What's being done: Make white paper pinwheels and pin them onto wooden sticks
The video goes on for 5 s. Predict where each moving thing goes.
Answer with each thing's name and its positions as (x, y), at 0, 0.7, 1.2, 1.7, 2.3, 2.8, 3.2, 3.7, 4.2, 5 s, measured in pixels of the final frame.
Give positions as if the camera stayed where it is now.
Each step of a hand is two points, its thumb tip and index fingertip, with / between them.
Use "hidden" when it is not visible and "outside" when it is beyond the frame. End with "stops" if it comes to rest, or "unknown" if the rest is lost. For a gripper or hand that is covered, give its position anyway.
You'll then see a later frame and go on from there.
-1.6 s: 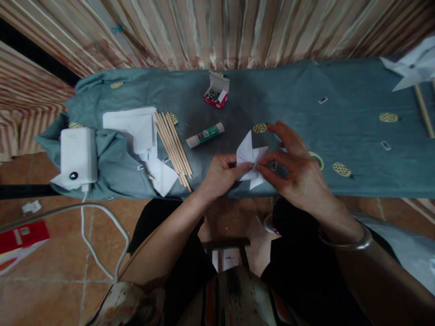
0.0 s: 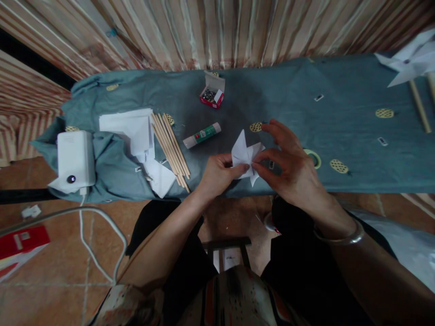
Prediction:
white paper pinwheel: (249, 164) (245, 157) (245, 157) (247, 157) (245, 154) (246, 160) stops
left hand: (251, 166)/(251, 164) (248, 160)/(246, 159) (250, 159)/(246, 160) (251, 160)/(247, 161) (246, 158)/(244, 158) (249, 164)/(248, 161) (250, 167)/(250, 164) stops
right hand: (257, 164)/(253, 167) (253, 166)/(253, 168) (251, 164)/(251, 168) (253, 163)/(255, 170) (270, 151)/(265, 148) (268, 166)/(256, 164) (262, 168)/(254, 169) (259, 165)/(256, 168) stops

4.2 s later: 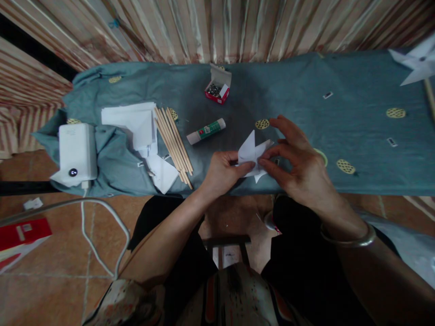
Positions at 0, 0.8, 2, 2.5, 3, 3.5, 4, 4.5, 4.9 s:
white paper pinwheel: (256, 160) (255, 160) (254, 156) (258, 146) (166, 93) (126, 90) (133, 92) (137, 91) (176, 101)
left hand: (256, 164)/(257, 164) (258, 164)/(257, 164) (254, 161)/(250, 163) (259, 150)/(254, 152) (167, 94)/(166, 102) (130, 87)/(131, 105) (134, 93)/(140, 99) (142, 92)/(144, 100) (179, 105)/(178, 106)
right hand: (264, 161)/(263, 165) (262, 161)/(261, 165) (277, 156)/(275, 138) (299, 133)/(284, 126) (244, 122)/(243, 124) (214, 91)/(212, 89) (214, 90)/(213, 88) (214, 83)/(212, 88) (252, 146)/(248, 146)

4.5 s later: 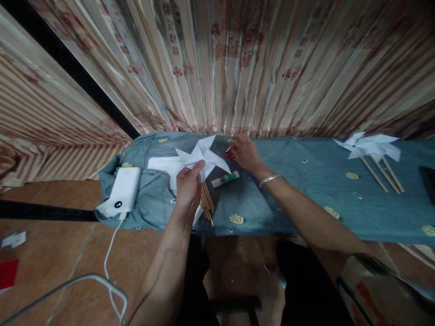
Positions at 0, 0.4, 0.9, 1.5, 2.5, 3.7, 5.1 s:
white paper pinwheel: (204, 158) (222, 164) (241, 167) (248, 167) (253, 175) (265, 184) (267, 185)
metal thumbtack: hidden hidden (262, 192) (261, 198) (273, 194) (270, 188) (271, 188)
left hand: (208, 160)/(204, 162) (224, 166)/(221, 166) (242, 171)/(240, 171) (249, 169)/(246, 170) (253, 176)/(255, 176) (268, 187)/(269, 187) (269, 187)/(269, 188)
right hand: (234, 149)/(232, 151) (262, 191)/(258, 191) (265, 191)/(263, 191) (263, 200)/(259, 201) (276, 195)/(271, 197) (273, 191)/(274, 190) (273, 191)/(275, 189)

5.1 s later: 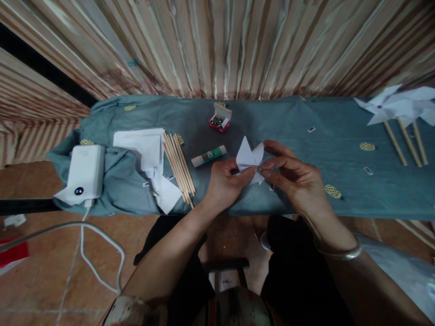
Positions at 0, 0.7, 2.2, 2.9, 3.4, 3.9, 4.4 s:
right hand: (262, 173)/(264, 170) (260, 173)/(261, 171) (260, 170)/(272, 145) (260, 170)/(271, 148) (259, 170)/(269, 151) (259, 171)/(267, 153) (259, 170)/(266, 154)

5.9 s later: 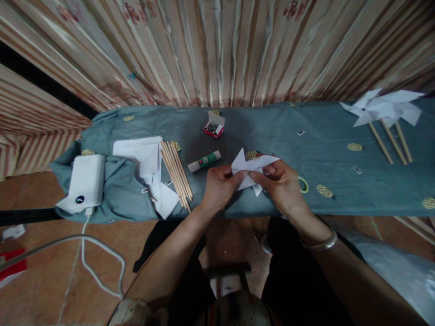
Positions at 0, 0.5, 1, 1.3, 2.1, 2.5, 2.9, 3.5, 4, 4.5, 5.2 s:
left hand: (249, 170)/(247, 176) (253, 173)/(250, 170) (253, 174)/(250, 170) (253, 174)/(250, 170) (247, 175)/(246, 172) (244, 175)/(243, 175) (197, 152)/(213, 160) (180, 161)/(177, 155) (177, 160)/(173, 147) (178, 161)/(176, 150) (182, 160)/(179, 148)
right hand: (250, 174)/(256, 160) (254, 171)/(261, 157) (250, 175)/(255, 161) (250, 174)/(254, 161) (246, 174)/(249, 163) (244, 174)/(248, 164) (249, 172)/(252, 163) (253, 173)/(256, 162) stops

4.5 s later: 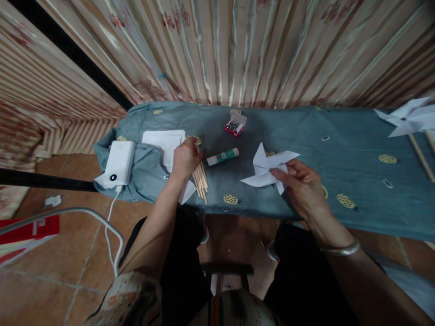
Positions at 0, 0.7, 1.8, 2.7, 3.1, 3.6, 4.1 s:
white paper pinwheel: (270, 169) (273, 170) (282, 209) (279, 224) (275, 216) stops
wooden stick: hidden (203, 158) (259, 212) (261, 220) (262, 224) (264, 220) (267, 221)
left hand: (198, 153)/(197, 143) (202, 152)/(199, 142) (269, 208)/(271, 210) unknown
right hand: (271, 170)/(275, 161) (274, 170)/(279, 160) (289, 208)/(288, 202) (294, 223)/(289, 217) (288, 211)/(281, 211) (287, 216)/(278, 206) (286, 213)/(278, 204)

